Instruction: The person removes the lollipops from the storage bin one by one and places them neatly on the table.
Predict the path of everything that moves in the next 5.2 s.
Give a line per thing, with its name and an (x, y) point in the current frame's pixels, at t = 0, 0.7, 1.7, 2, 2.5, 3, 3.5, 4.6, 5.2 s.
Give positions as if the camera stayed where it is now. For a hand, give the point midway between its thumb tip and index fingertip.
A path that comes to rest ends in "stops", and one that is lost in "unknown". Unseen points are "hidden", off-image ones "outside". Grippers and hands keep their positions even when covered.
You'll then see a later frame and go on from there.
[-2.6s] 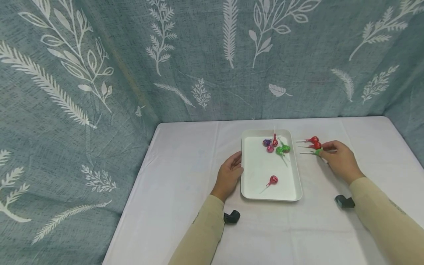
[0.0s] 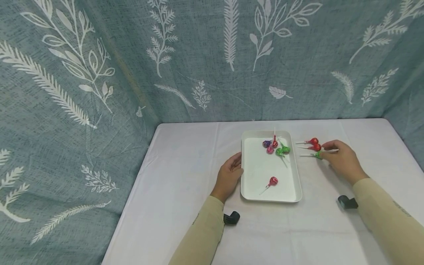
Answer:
red lollipop: (275, 143) (275, 143) (275, 143) (275, 143) (275, 143) (275, 143) (275, 143) (275, 144) (270, 150)
right hand: (310, 149) (304, 144) (281, 144) (276, 143) (269, 145) (266, 141) (263, 141) (258, 146) (255, 153)

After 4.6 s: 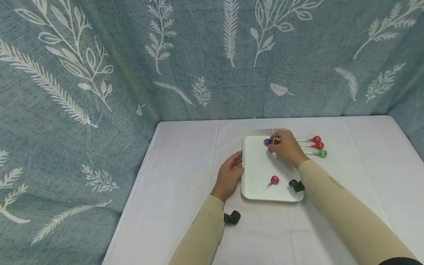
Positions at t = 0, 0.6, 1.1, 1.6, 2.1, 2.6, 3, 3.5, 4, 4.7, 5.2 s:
red lollipop: (276, 141) (272, 147) (271, 149) (270, 148) (270, 143) (271, 138) (275, 140) (277, 139) (280, 138) (286, 139) (292, 138)
pink lollipop: (270, 149) (267, 151) (255, 148) stops
right hand: (259, 143) (257, 150) (257, 151) (256, 150) (256, 143) (258, 140) (261, 141) (264, 140) (268, 139) (274, 139) (280, 139)

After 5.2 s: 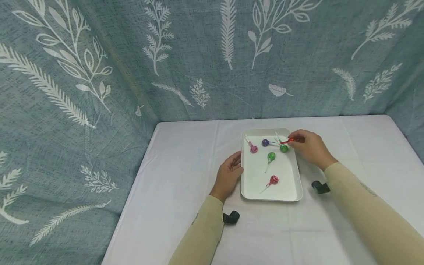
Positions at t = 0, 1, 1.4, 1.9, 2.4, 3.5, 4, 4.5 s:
red lollipop: (290, 140) (307, 141) (309, 143) (314, 146) (320, 151) (322, 159) (321, 161) (320, 164)
right hand: (278, 140) (294, 140) (296, 141) (301, 144) (308, 148) (310, 158) (309, 158) (309, 161)

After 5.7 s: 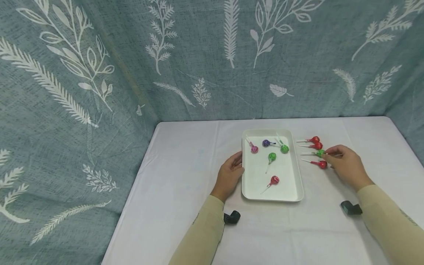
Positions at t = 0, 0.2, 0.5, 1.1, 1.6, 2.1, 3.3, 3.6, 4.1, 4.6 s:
right hand: (312, 153) (312, 151) (312, 150) (306, 146) (294, 145) (285, 143) (271, 136) (266, 136) (260, 140) (254, 143)

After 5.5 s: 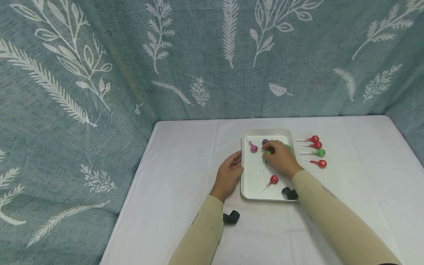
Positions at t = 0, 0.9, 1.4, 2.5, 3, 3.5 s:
green lollipop: (267, 154) (264, 151) (266, 145) (276, 138) (281, 135) (287, 133)
right hand: (254, 151) (254, 149) (255, 144) (265, 137) (269, 135) (275, 132)

